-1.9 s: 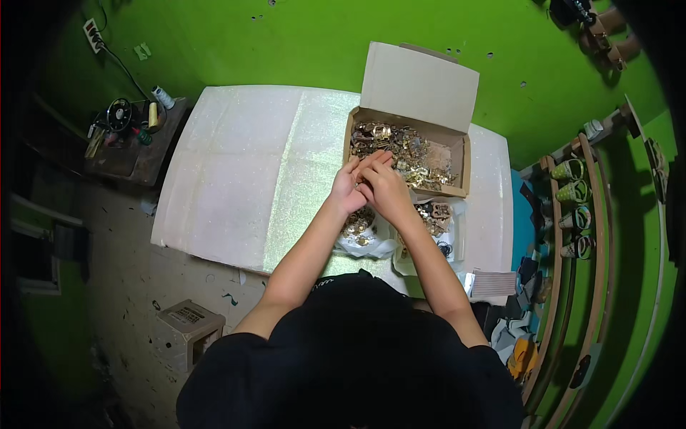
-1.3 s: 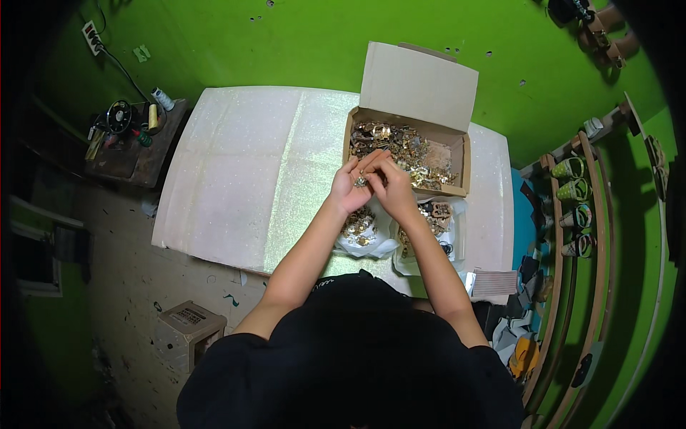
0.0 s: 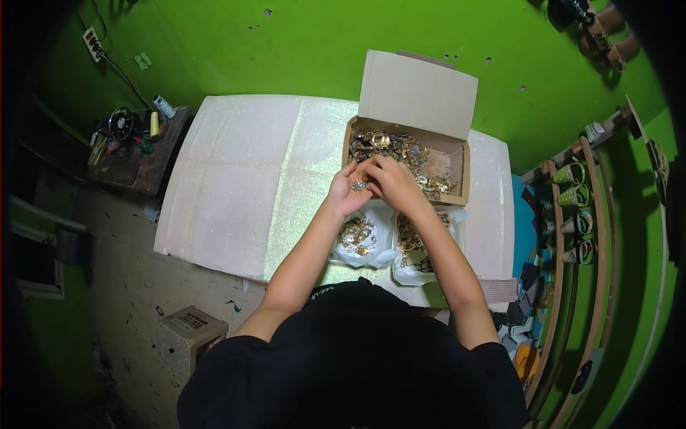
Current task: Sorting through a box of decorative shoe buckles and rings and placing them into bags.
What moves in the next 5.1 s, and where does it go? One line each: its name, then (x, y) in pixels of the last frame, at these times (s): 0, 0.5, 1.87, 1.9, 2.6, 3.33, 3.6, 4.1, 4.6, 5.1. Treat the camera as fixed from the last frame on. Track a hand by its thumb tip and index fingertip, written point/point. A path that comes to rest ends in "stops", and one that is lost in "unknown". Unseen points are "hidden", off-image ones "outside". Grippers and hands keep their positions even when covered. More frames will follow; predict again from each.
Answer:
bunch of small metal studs: (359, 186) (360, 186) hidden hidden (352, 171) (355, 169) (356, 168) (359, 167) (348, 167) (357, 172)
right hand: (372, 185)/(368, 174) (372, 183)/(369, 175) (375, 221)/(376, 216) (375, 220)/(377, 215) (368, 174)/(365, 165) (360, 175)/(359, 166) (359, 172)/(358, 164) (378, 154)/(375, 154) (379, 210)/(375, 210) (389, 168)/(387, 162)

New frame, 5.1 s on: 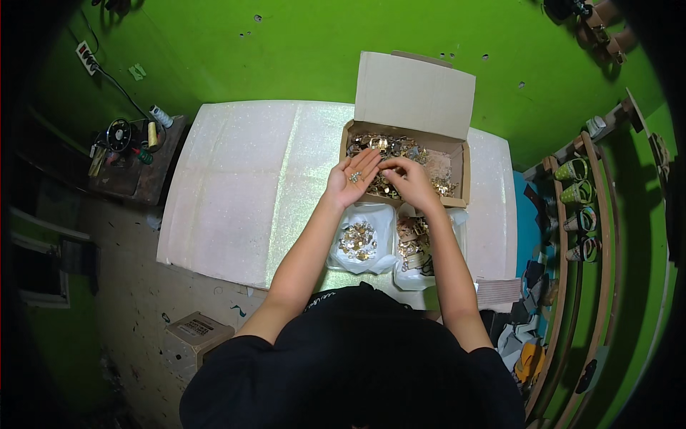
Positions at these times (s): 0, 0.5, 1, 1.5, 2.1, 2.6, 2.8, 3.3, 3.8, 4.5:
left hand: (350, 157)/(369, 149) (355, 157)/(375, 154) (357, 157)/(374, 155) (353, 153)/(374, 146) (357, 155)/(381, 152) (359, 156)/(382, 153) (356, 156)/(376, 153) (358, 159)/(378, 156) (361, 159)/(385, 155) (346, 157)/(366, 148)
right hand: (387, 173)/(384, 166) (373, 176)/(369, 170) (374, 171)/(372, 165) (380, 193)/(378, 184) (363, 180)/(363, 174) (381, 164)/(383, 161) (379, 163)/(375, 156) (375, 176)/(373, 169) (368, 180)/(370, 175) (374, 201)/(371, 201)

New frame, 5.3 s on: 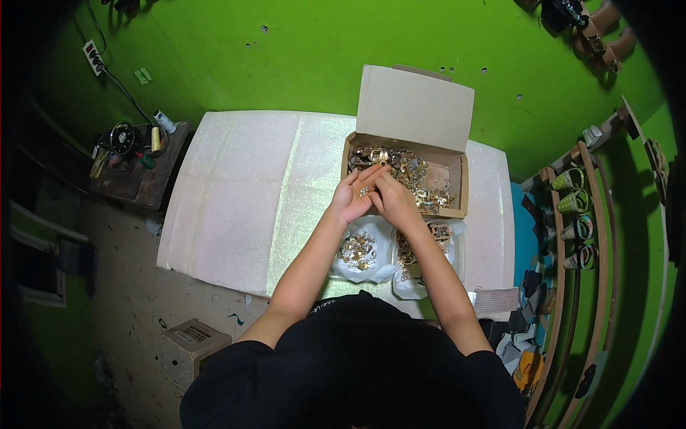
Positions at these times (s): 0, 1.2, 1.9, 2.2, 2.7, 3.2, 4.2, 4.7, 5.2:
right hand: (373, 194)/(376, 190) (378, 201)/(380, 194) (370, 195)/(374, 188) (380, 207)/(381, 202) (376, 195)/(375, 186) (374, 194)/(379, 187) (376, 197)/(377, 191) (372, 198)/(375, 193) (378, 187)/(381, 182)

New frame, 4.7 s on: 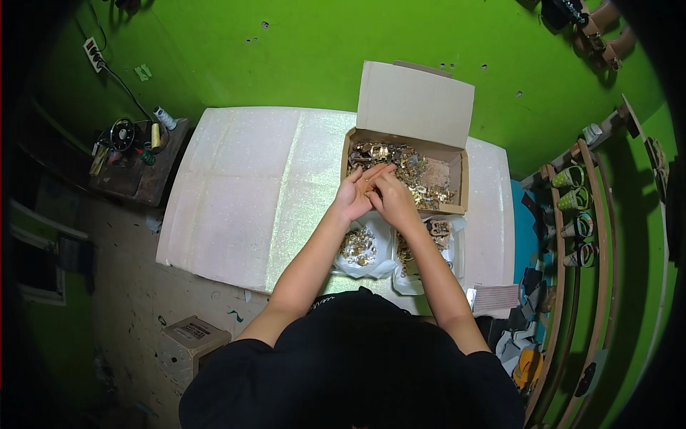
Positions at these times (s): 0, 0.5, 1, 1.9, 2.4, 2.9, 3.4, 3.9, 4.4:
left hand: (363, 166)/(387, 164) (362, 166)/(385, 166) (362, 165)/(388, 170) (356, 155)/(389, 166) (335, 154)/(352, 147) (339, 160)/(352, 150) (328, 157)/(351, 149) (320, 159)/(345, 150) (332, 157)/(352, 151)
right hand: (372, 193)/(376, 188) (378, 182)/(382, 177) (376, 183)/(380, 180) (383, 176)/(384, 177) (391, 231)/(389, 226) (411, 179)/(414, 176) (390, 186)/(405, 167) (374, 178)/(381, 173) (427, 146)/(427, 148)

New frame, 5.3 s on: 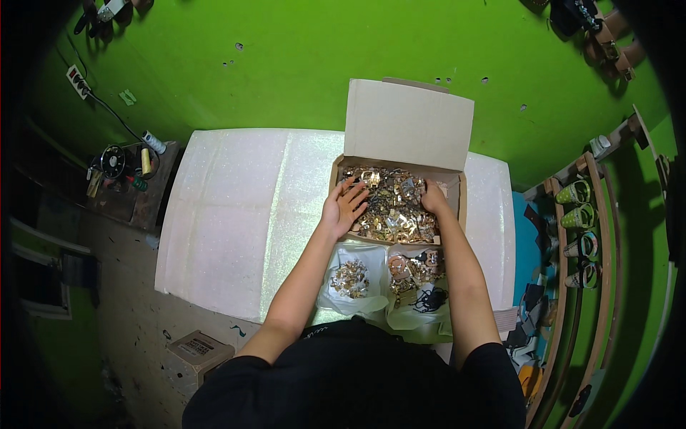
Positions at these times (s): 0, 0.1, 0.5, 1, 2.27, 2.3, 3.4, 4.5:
handful of gold buckles: hidden hidden hidden hidden hidden hidden (372, 201) (354, 204)
left hand: (341, 183)/(354, 179) (339, 183)/(353, 178) (332, 181)/(352, 176) (327, 182)/(350, 176) (357, 188)/(365, 181) (358, 188)/(366, 181) (360, 183)/(377, 180) (346, 189)/(353, 185)
right hand: (424, 191)/(425, 180) (423, 192)/(425, 180) (416, 185)/(420, 175) (407, 183)/(419, 189) (394, 210)/(403, 206) (396, 205)/(403, 205) (366, 188)/(372, 184) (390, 198)/(405, 181)

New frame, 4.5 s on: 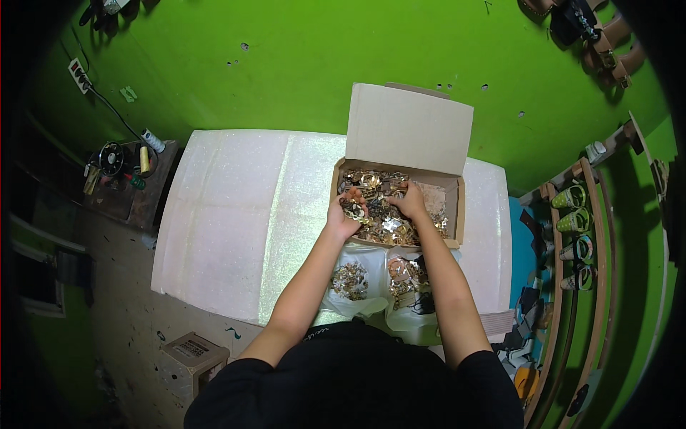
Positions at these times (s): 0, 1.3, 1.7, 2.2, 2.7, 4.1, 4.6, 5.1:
handful of gold buckles: (354, 207) (362, 203) (354, 201) (354, 201) (353, 202) (360, 197) (373, 185) (372, 192)
left hand: (346, 192)/(353, 188) (353, 190)/(372, 186) (343, 189)/(360, 183) (343, 191)/(359, 183) (341, 190)/(357, 182) (349, 189)/(365, 179) (363, 185)/(385, 184) (359, 184)/(375, 175)
right hand: (389, 201)/(404, 186) (413, 181)/(411, 176) (429, 202)/(427, 197) (424, 196)/(417, 184) (427, 193)/(422, 186) (424, 204)/(427, 202) (372, 204)/(370, 201) (430, 203)/(432, 196)

